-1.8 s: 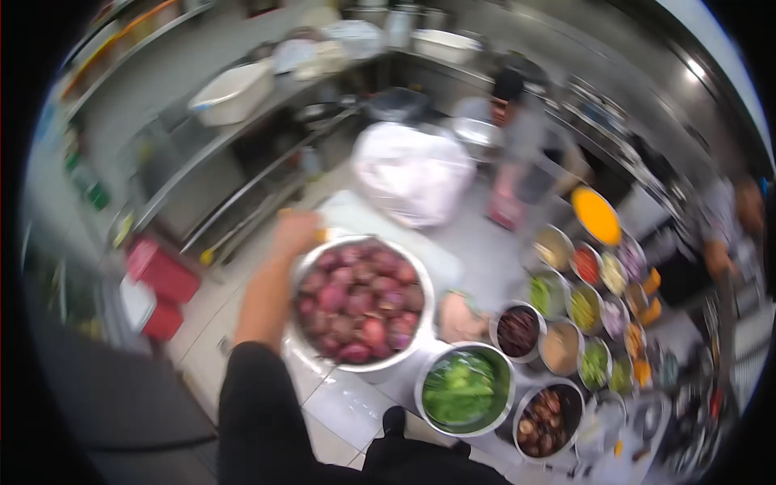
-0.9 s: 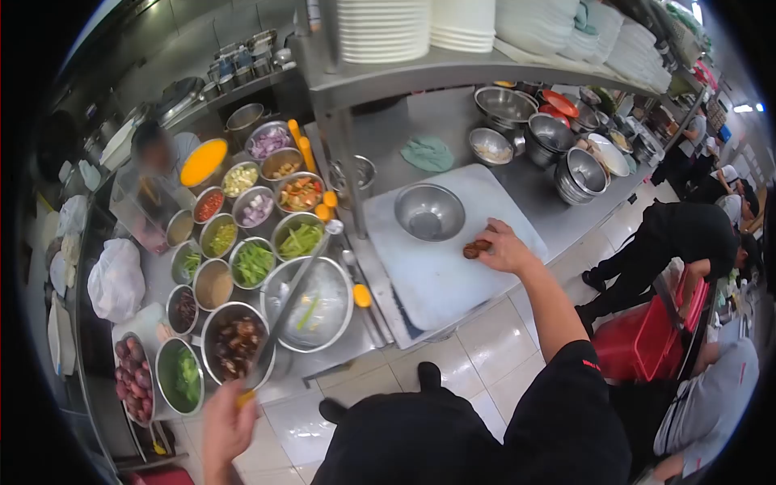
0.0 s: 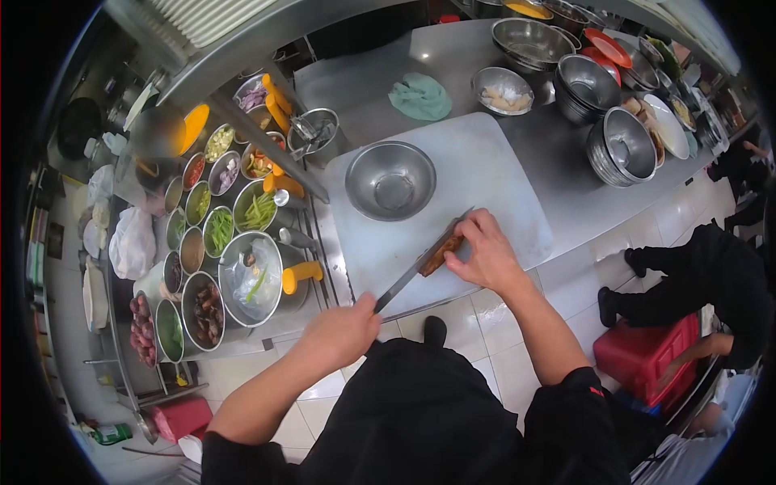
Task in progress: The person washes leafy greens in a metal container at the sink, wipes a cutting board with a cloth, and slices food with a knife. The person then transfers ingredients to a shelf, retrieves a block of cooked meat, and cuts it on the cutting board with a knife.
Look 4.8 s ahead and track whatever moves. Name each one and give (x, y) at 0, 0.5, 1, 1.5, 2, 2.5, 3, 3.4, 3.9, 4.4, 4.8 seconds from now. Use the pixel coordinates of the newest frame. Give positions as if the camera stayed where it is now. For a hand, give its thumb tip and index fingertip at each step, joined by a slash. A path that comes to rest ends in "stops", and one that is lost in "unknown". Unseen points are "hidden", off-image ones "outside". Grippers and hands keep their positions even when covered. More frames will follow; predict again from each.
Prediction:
yellow-handled knife: (412, 270) (434, 240) (339, 277) (186, 400) (190, 443) (190, 451) (181, 446) (184, 445) (167, 440) (168, 445) (173, 445)
small strip of browned meat: (441, 252) (442, 249) (420, 241) hidden hidden hidden hidden hidden hidden hidden hidden
left hand: (377, 318)/(363, 310) (404, 285)/(389, 276) (318, 350)/(310, 347) (207, 433)/(213, 433) (196, 446)/(202, 449) (191, 450)/(198, 453) (182, 446)/(187, 449) (181, 440)/(185, 442) (163, 435)/(166, 437) (165, 442)/(169, 445) (172, 445)/(177, 448)
right hand: (452, 255)/(460, 235) (455, 258)/(463, 238) (447, 246)/(443, 239) (228, 307)/(226, 303) (122, 373)/(111, 362) (125, 390)/(125, 388) (110, 373)/(112, 370) (105, 361)/(104, 361) (104, 362)/(103, 362) (102, 360)/(102, 357) (122, 361)/(122, 360)

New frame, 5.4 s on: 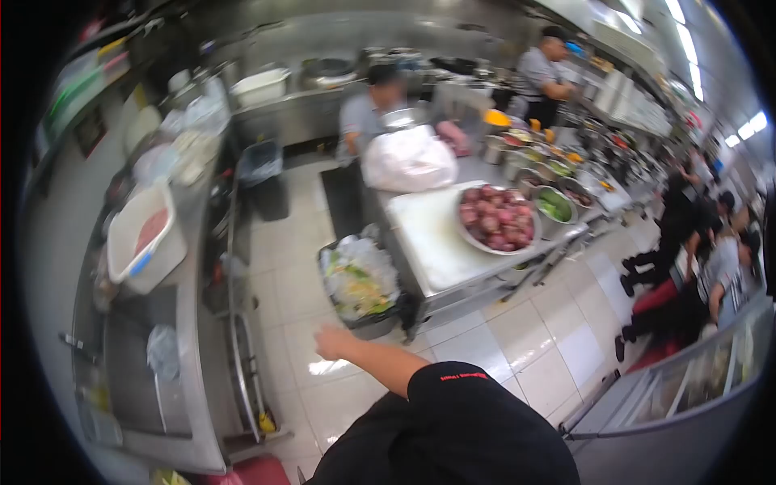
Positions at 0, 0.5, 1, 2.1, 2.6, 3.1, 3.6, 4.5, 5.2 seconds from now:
yellow-handled knife: (395, 447) (465, 358) (580, 265) (615, 185) (621, 183) (616, 181) (620, 176) stops
left hand: (299, 463)/(292, 464) (445, 381)/(434, 378) (566, 290)/(554, 285) (616, 208)/(608, 208) (618, 201)/(611, 200) (615, 197)/(608, 197) (617, 192)/(612, 190) stops
right hand: (320, 348)/(323, 344) (557, 329)/(557, 330) (609, 253)/(612, 254) (614, 192)/(609, 184) (618, 185)/(617, 186) (614, 187)/(612, 181) (614, 187)/(613, 182) (615, 190)/(615, 186) (617, 192)/(616, 188)

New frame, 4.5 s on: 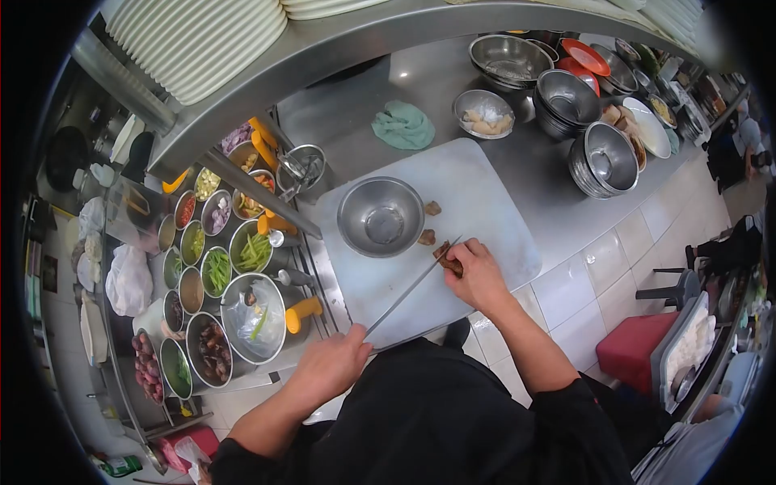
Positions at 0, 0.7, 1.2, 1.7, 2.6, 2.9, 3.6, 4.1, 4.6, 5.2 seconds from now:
yellow-handled knife: (406, 292) (407, 306) (409, 314) (414, 320) (372, 314) (347, 326) (364, 278) (364, 278) hidden hidden
small strip of browned meat: (449, 258) (452, 269) (460, 277) (465, 281) (424, 244) (418, 247) (456, 226) (598, 251) (669, 273) (729, 242)
left hand: (369, 347)/(355, 341) (373, 354)/(359, 344) (377, 357)/(362, 348) (379, 357)/(364, 348) (353, 369)/(346, 349) (341, 401)/(329, 377) (417, 326)/(404, 307) (489, 294)/(484, 276) (634, 281)/(627, 271) (690, 210)/(684, 209)
right hand: (451, 271)/(453, 258) (454, 280)/(459, 266) (462, 289)/(467, 272) (469, 293)/(476, 279) (418, 263)/(426, 208) (412, 257)/(417, 228) (445, 227)/(451, 220) (608, 228)/(597, 231) (672, 264)/(667, 265) (729, 249)/(727, 244)

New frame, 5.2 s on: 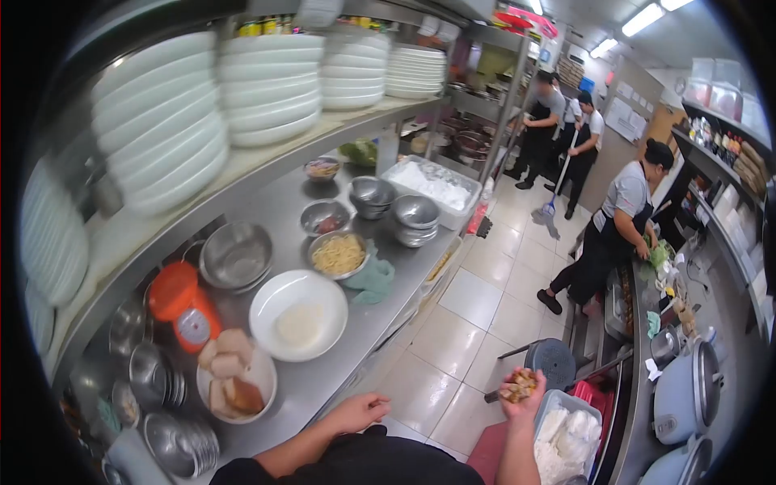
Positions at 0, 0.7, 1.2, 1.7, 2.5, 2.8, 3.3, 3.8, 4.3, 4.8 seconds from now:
small strip of browned meat: (519, 386) (548, 255) (533, 191) (501, 139) hidden hidden hidden hidden hidden hidden
left hand: (387, 408)/(388, 401) (475, 297)/(464, 299) (456, 285)/(449, 288) (463, 278)/(456, 285) (485, 253)/(480, 262) (487, 251)/(482, 261) (489, 252)/(485, 262) (496, 261)/(493, 271) (502, 290)/(499, 301) (493, 342)/(487, 356)
right hand: (539, 371)/(529, 372) (556, 245)/(551, 247) (539, 183)/(536, 184) (503, 131)/(500, 133) (476, 122)/(475, 119) (470, 126)/(468, 123) (478, 121)/(475, 117) (475, 122)/(471, 120) (489, 129)/(484, 129) (495, 171)/(498, 176)

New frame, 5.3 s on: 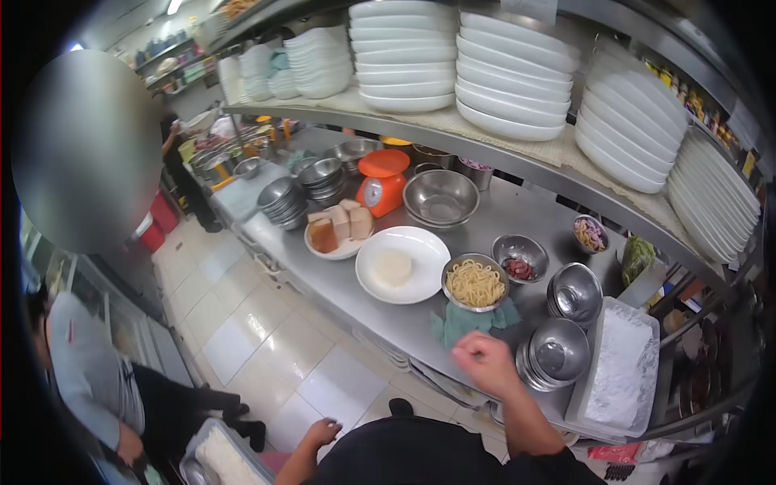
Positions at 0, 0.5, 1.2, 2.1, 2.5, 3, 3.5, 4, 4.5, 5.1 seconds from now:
green cloth: hidden (297, 156) (297, 156) (302, 154) (273, 170) (267, 205) stops
steel bowl of red meat: (519, 259) (518, 253) (551, 225) (321, 173) (322, 159) (312, 163) (289, 150) stops
left hand: (341, 426)/(334, 424) (268, 383)/(267, 389) (210, 222)/(214, 223) (296, 163)/(300, 153) (257, 171)/(262, 160) (237, 195)/(247, 192) (279, 173)/(284, 168) (303, 167)/(303, 172) (270, 191)/(275, 193) (274, 220)/(279, 208)
right hand: (455, 353)/(463, 358) (508, 248)/(528, 256) (548, 234)/(547, 235) (303, 153)/(303, 154) (300, 142)/(303, 143) (292, 152)/(294, 157) (267, 139)/(270, 148) (299, 192)/(310, 202) (344, 252)/(352, 257) (371, 297)/(393, 301)

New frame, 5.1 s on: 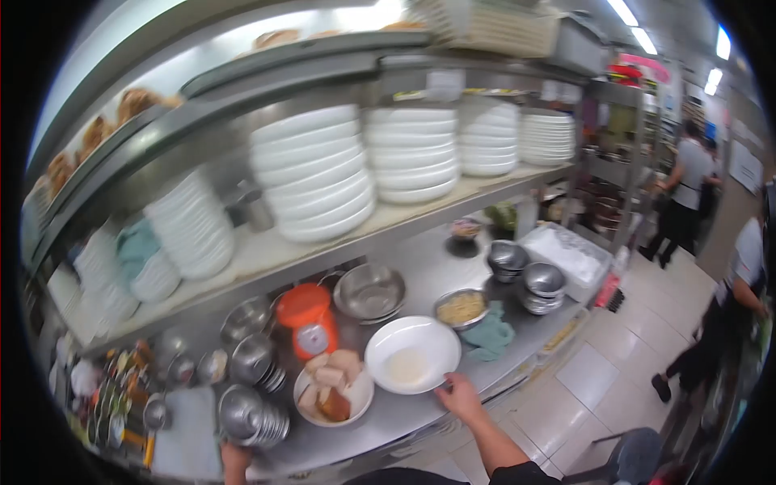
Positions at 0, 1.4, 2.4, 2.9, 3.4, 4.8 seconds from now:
yellow-handled knife: (149, 441) (149, 441) (149, 441) (149, 441) (149, 441) (148, 423)
empty steel bowl: (156, 415) (156, 415) (147, 403) (169, 384) (212, 368) (166, 401)
block of cooked pork with brown skin: (333, 405) (333, 405) (333, 405) (328, 397) (305, 397) (157, 429)
left hand: (250, 445)/(241, 430) (186, 384)/(184, 384) (144, 418)/(143, 414) (158, 392)/(158, 387) (193, 373)/(193, 362) (150, 448)/(149, 438)
right hand: (436, 390)/(447, 376) (325, 397)/(341, 387) (330, 387)/(346, 380) (306, 397)/(307, 383) (303, 407)/(296, 388) (166, 459)/(165, 441)

